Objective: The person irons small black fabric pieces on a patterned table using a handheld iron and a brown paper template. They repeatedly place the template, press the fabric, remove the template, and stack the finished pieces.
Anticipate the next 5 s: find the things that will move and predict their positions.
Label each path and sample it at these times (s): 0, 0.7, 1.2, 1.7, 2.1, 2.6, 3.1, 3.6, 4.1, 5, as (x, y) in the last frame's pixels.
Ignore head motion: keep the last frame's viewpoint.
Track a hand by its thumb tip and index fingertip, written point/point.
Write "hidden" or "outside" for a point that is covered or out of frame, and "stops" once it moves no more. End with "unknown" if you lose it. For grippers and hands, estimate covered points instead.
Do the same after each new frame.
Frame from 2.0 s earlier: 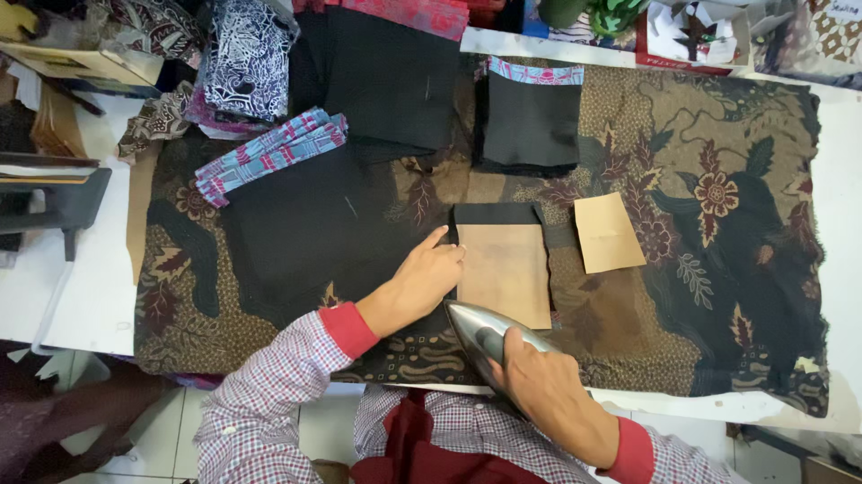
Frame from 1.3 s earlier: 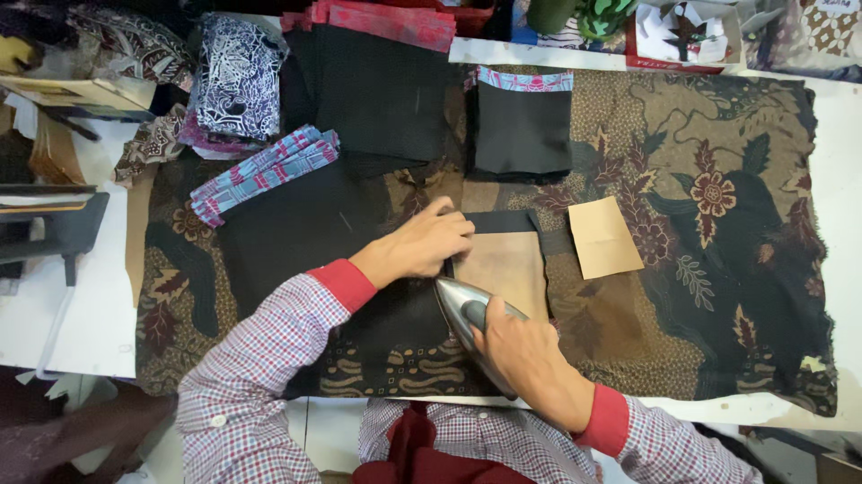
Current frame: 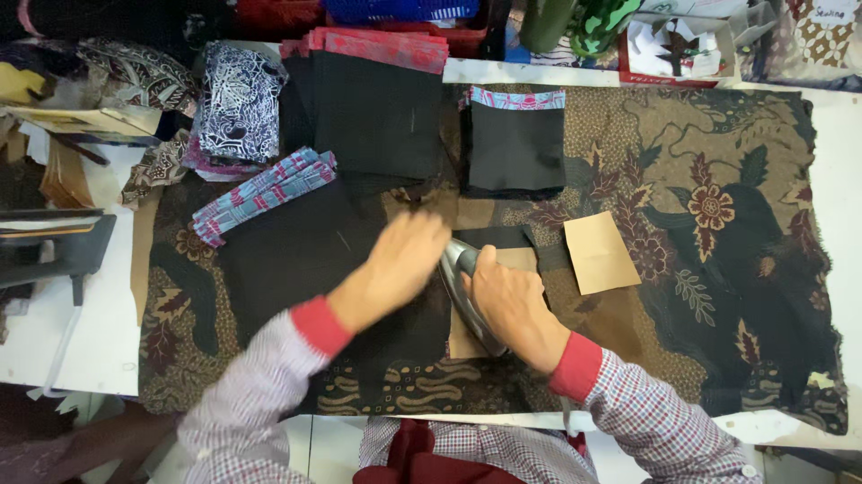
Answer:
grey handheld iron: (474, 293) (685, 229) (733, 203) stops
small brown paper card: (601, 253) (601, 253) (601, 253) (497, 222) (432, 279) (441, 253) (622, 202) (633, 219) stops
black fabric piece with blue-pink trim: (496, 238) (496, 238) (496, 238) (496, 238) (496, 238) (496, 238) (496, 238) (496, 238) (521, 242) (511, 251)
left hand: (432, 258)/(442, 248) (480, 336)/(480, 320) (481, 330)/(476, 308) (492, 333)/(486, 309) (504, 342)/(494, 326) (506, 317)/(498, 305) (521, 295)/(523, 287) (527, 293)/(554, 273) (521, 298)/(542, 272) (527, 297)/(542, 274)
right hand: (461, 273)/(490, 270) (712, 252)/(735, 241) (654, 261)/(665, 252) (538, 249)/(532, 231) (458, 295)/(427, 288) (466, 264)/(439, 259) (614, 239)/(634, 196) (545, 260)/(551, 254) (537, 243)/(542, 224) (553, 262)/(552, 230)

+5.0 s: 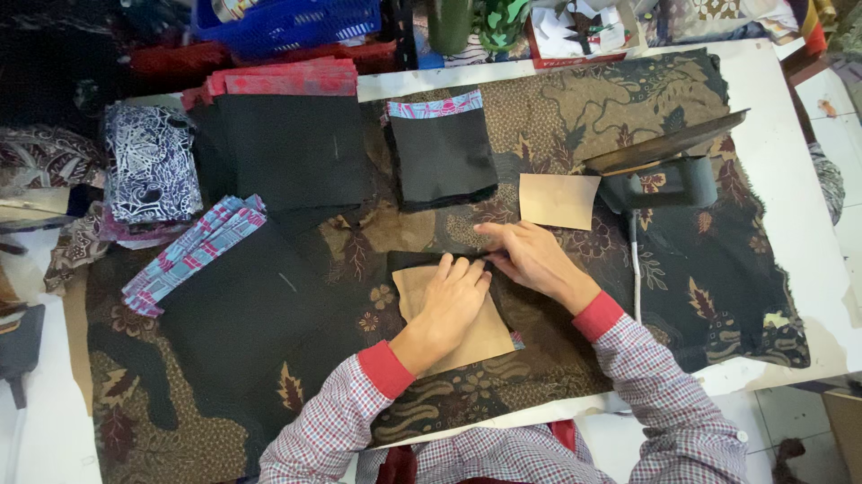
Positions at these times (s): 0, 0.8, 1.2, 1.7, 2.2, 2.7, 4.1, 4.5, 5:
grey handheld iron: (659, 168) (659, 168) (657, 162) (555, 281) (542, 271) (545, 273) (545, 273) (545, 273) (531, 271)
black fabric piece with blue-pink trim: (434, 259) (433, 271) (429, 270) (431, 267) (435, 269) (411, 272) (385, 280) (401, 273) (417, 280)
left hand: (473, 296)/(485, 271) (473, 299)/(485, 274) (470, 300)/(483, 275) (475, 299)/(484, 277) (456, 321)/(465, 307) (386, 304)/(371, 279) (391, 310)/(384, 288) (390, 312)/(379, 275) (395, 311)/(388, 287)
right hand: (491, 258)/(481, 227) (513, 271)/(505, 236) (652, 180)/(671, 174) (519, 271)/(554, 260) (511, 267)/(543, 244) (413, 301)/(392, 277) (393, 284)/(381, 270) (403, 301)/(385, 280) (485, 255)/(527, 246)

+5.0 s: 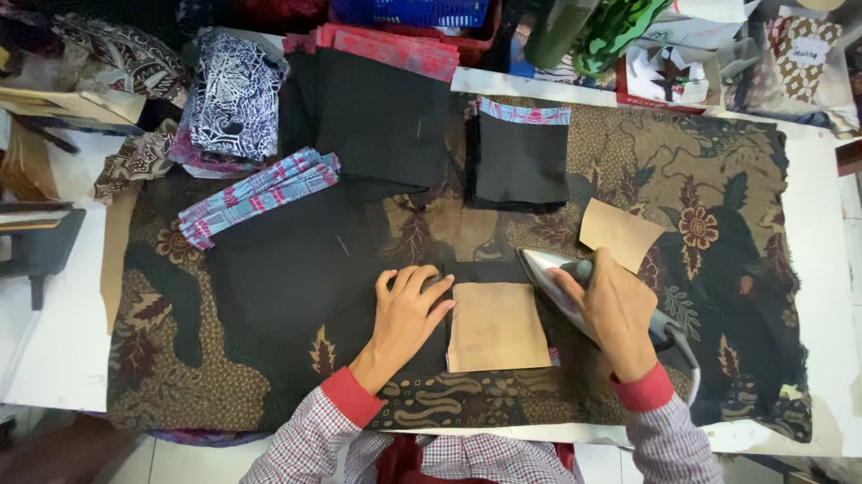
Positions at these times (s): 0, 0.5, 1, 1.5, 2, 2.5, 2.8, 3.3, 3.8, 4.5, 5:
grey handheld iron: (587, 296) (512, 255) (517, 266) (556, 291) (766, 265) (784, 257) stops
large brown paper template: (497, 327) (497, 327) (497, 327) (497, 327) (497, 327) (497, 327) (497, 327) (497, 327) (497, 327) (508, 311) (533, 317)
small brown paper card: (620, 234) (620, 234) (620, 234) (620, 234) (620, 234) (615, 225) (566, 221) (500, 292) (478, 267) (666, 271) (666, 271)
black fabric piece with blue-pink trim: (488, 273) (488, 273) (488, 273) (488, 273) (488, 273) (488, 273) (488, 273) (488, 273) (488, 273) (488, 273) (521, 331)
left hand: (451, 303)/(449, 279) (451, 305)/(445, 287) (428, 298)/(435, 274) (444, 304)/(447, 281) (452, 312)/(448, 283) (492, 363)/(494, 337) (506, 374)/(504, 344) (500, 365)/(500, 342) (504, 366)/(502, 341) (507, 359)/(511, 347) (511, 351)/(519, 332)
right hand: (552, 270)/(595, 270) (462, 263)/(505, 246) (466, 282)/(502, 258) (507, 291)/(549, 280) (789, 290)/(785, 283) (597, 254)/(643, 210) (598, 251)/(588, 221) (505, 317)/(495, 282) (480, 284)/(465, 254) (624, 309)/(644, 276) (572, 354)/(566, 330)

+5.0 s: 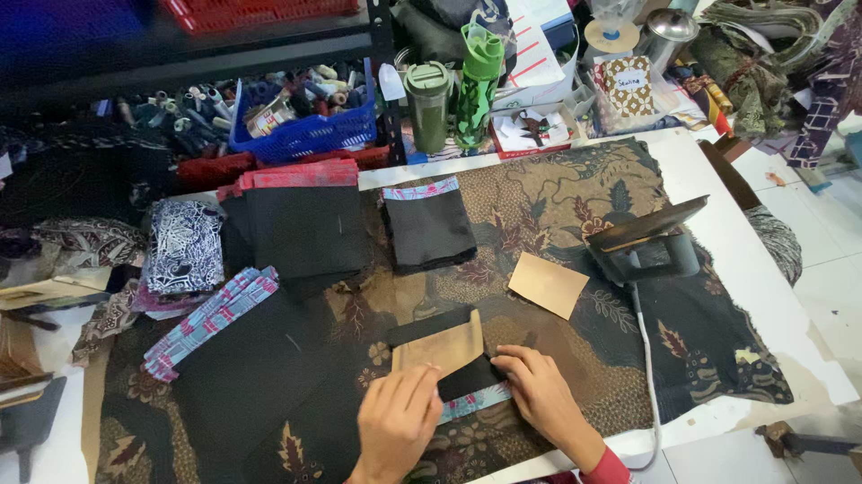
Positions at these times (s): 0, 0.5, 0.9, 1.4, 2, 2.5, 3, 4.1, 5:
grey handheld iron: (646, 242) (646, 242) (646, 242) (646, 242) (646, 242) (646, 242) (646, 242) (605, 429) (598, 423)
large brown paper template: (438, 352) (340, 338) stops
black fabric piece with blue-pink trim: (458, 375) (444, 365) (445, 362) (443, 360) (447, 351) (490, 378) (475, 370) (479, 388) (485, 394)
left hand: (434, 390)/(433, 370) (364, 402)/(358, 378) (420, 439)/(417, 416) (409, 434)/(411, 419) (421, 391)/(423, 378) (425, 357)/(425, 354) (424, 350)/(422, 342) (503, 330)/(502, 322) (501, 329)/(492, 313)
right hand: (513, 383)/(498, 361) (509, 389)/(511, 378) (503, 401)/(494, 385) (503, 407)/(489, 387) (493, 407)/(491, 383) (526, 323)/(519, 310) (565, 308)/(577, 288) (582, 420)/(602, 411) (573, 421)/(589, 411)

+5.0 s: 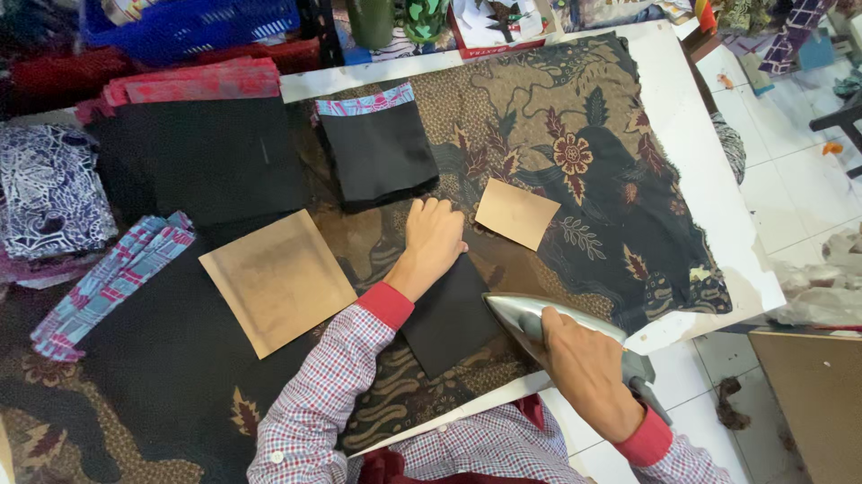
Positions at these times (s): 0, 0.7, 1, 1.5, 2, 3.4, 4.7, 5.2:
grey handheld iron: (563, 342) (501, 241) (527, 236) (553, 208) (454, 241) (425, 245) (425, 245) (466, 252)
black fabric piece with blue-pink trim: (450, 320) (437, 317) (423, 313) (424, 312) (424, 321) (433, 322) stops
left hand: (465, 249)/(454, 233) (372, 294)/(358, 307) (374, 290)/(366, 300) (371, 288)/(366, 297) (376, 293)/(373, 298) (424, 397)/(418, 378) (419, 389)/(427, 365) (373, 336)/(369, 325)
right hand: (539, 341)/(555, 331) (481, 261)/(512, 237) (501, 251)/(529, 240) (518, 219)/(552, 211) (448, 265)/(464, 237) (505, 321)/(510, 307) (453, 288)/(456, 252) (443, 261)/(465, 234)

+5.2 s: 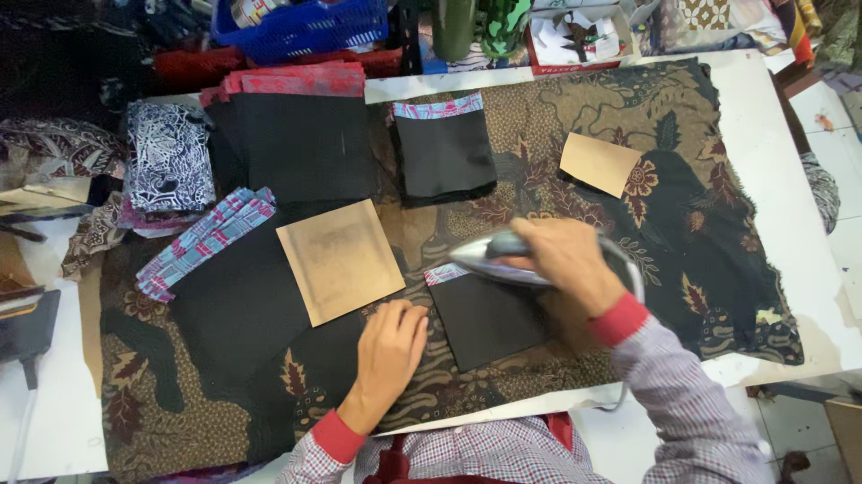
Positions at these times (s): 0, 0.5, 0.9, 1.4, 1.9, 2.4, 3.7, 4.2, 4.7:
grey handheld iron: (523, 257) (687, 190) (688, 200) stops
black fabric piece with blue-pink trim: (488, 313) (488, 313) (493, 304) (489, 285) (452, 134) (445, 119) (436, 100) (435, 120) (442, 127)
left hand: (425, 322)/(423, 310) (429, 298)/(419, 300) (429, 289)/(422, 292) (437, 260)/(427, 261) (401, 106)/(401, 110) (398, 91)/(394, 93) (419, 132)/(419, 122) (415, 189)/(417, 181) (439, 153)/(424, 102)
right hand: (499, 261)/(524, 239) (699, 205)/(694, 206) (579, 267)/(583, 262) (511, 239)/(513, 236) (485, 88)/(486, 92) (486, 74)/(491, 68) (486, 124)/(485, 113) (500, 164)/(488, 151) (471, 105)/(488, 102)

